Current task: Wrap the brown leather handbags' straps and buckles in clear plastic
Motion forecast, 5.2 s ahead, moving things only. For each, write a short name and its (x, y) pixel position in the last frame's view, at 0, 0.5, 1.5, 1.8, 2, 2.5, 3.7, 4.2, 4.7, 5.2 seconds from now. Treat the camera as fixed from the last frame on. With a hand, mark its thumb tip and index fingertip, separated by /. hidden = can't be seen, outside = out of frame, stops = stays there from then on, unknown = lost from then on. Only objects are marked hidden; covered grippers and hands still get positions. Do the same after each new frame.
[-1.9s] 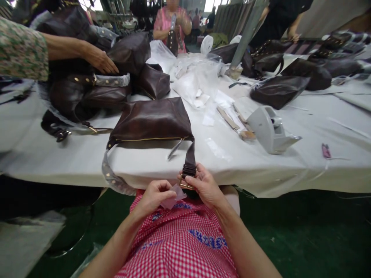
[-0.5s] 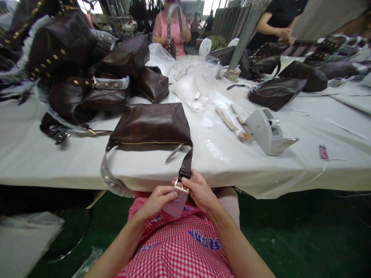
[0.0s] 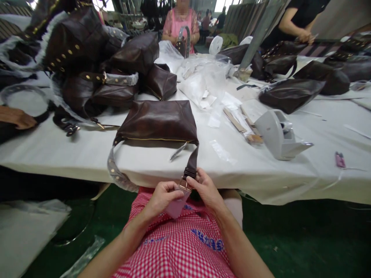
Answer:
left hand: (183, 194)/(180, 197) (182, 193)/(184, 197) (181, 194)/(182, 198) (182, 191)/(181, 196) (183, 190)/(181, 195) (185, 190)/(186, 193) (188, 186)/(183, 170) (188, 185)/(181, 167) (185, 191)/(184, 190) (186, 191)/(185, 189)
right hand: (186, 177)/(187, 170) (184, 178)/(188, 174) (183, 179)/(188, 175) (183, 179)/(186, 175) (185, 179)/(185, 174) (191, 175)/(186, 177) (191, 177)/(189, 183) (191, 177)/(190, 181) (190, 177)/(189, 175) (193, 183)/(191, 184)

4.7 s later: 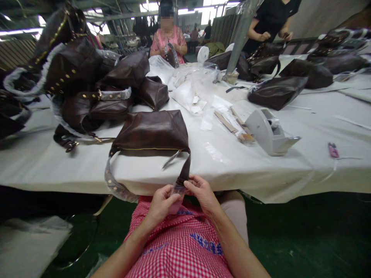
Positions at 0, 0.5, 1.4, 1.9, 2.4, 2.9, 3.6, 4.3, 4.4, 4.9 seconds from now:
clear plastic sleeve: (176, 202) (176, 203) (177, 202) (180, 199) (178, 199) (178, 199) (178, 200) (182, 200) (184, 202) (172, 203)
left hand: (181, 196)/(180, 195) (182, 195)/(181, 193) (183, 195)/(184, 188) (182, 187)/(186, 184) (183, 185)/(182, 177) (182, 181)/(179, 179) (185, 181)/(179, 183) (185, 181)/(185, 184) (184, 185)/(187, 185) (178, 181)/(182, 186)
right hand: (184, 181)/(183, 179) (187, 187)/(186, 188) (187, 180)/(185, 180) (187, 178)/(186, 180) (184, 185)/(185, 183) (186, 180)/(184, 184) (188, 186)/(189, 185) (192, 181)/(195, 187) (192, 179)/(194, 185) (188, 180)/(191, 185)

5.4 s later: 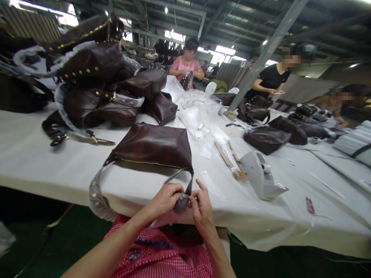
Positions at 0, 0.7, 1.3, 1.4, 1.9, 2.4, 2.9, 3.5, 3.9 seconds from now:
brown leather handbag: (154, 148) (155, 149) (150, 155) (151, 155) (147, 158) (149, 163) (152, 161) (149, 156) (146, 156)
clear plastic sleeve: (181, 205) (175, 196) (164, 207) (161, 211) (156, 213) (151, 223) (151, 224) (162, 214) (161, 219)
left hand: (182, 196)/(181, 201) (179, 185)/(180, 189) (170, 202)/(168, 205) (168, 205)/(167, 208) (159, 209)/(159, 212) (163, 202)/(153, 214) (168, 197)/(157, 206) (164, 235)/(163, 234) (166, 224)/(165, 232)
right hand: (192, 196)/(191, 200) (186, 183)/(188, 187) (181, 185)/(177, 192) (178, 182)/(177, 191) (168, 190)/(171, 194) (164, 197)/(168, 201) (170, 205)/(160, 209) (174, 193)/(169, 198) (174, 189)/(171, 194)

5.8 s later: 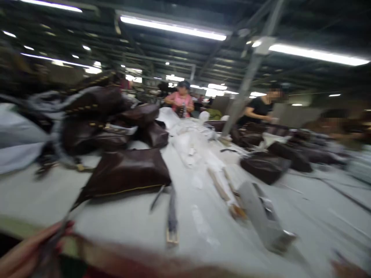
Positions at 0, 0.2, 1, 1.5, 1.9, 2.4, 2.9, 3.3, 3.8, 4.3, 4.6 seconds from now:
brown leather handbag: hidden (132, 176) (109, 187) (102, 189) (99, 190) (99, 189) (97, 189) (97, 190) (103, 184) (110, 191) (112, 189)
pink thread snips: hidden hidden outside (2, 266) outside outside outside outside outside outside outside

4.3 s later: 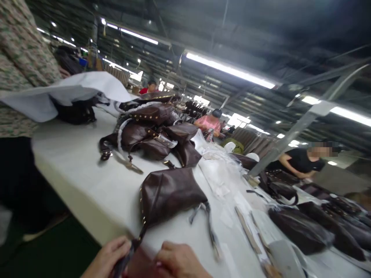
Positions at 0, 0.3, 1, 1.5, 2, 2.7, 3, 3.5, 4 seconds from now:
pink thread snips: (164, 244) (168, 254) (152, 251) (149, 258) (145, 270) (149, 254) (148, 253) (148, 255) (148, 264)
left hand: (139, 237)/(131, 251) (139, 241)/(132, 254) (144, 256)/(139, 258) (145, 265)/(144, 262) (145, 258)/(142, 265) (144, 259)/(143, 262) (145, 258)/(143, 262) (147, 254)/(142, 265) (148, 256)/(141, 265)
right hand: (156, 275)/(155, 275) (168, 257)/(161, 262) (157, 254)/(158, 261) (155, 255)/(157, 265) (149, 277)/outside (157, 252)/(158, 260) (155, 254)/(157, 261) (153, 257)/(155, 264) (153, 262)/(154, 272)

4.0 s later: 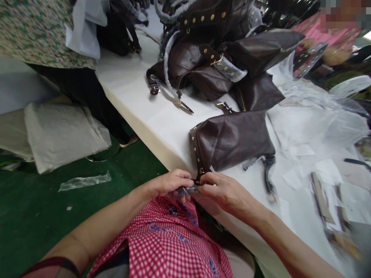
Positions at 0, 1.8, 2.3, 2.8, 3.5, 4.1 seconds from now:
brown leather handbag: (231, 141) (236, 142) (239, 145) (241, 148) (242, 144) (243, 141)
pink thread snips: (197, 188) (254, 222) outside hidden hidden hidden
right hand: (202, 190)/(202, 195) (255, 228)/(257, 233) outside unknown

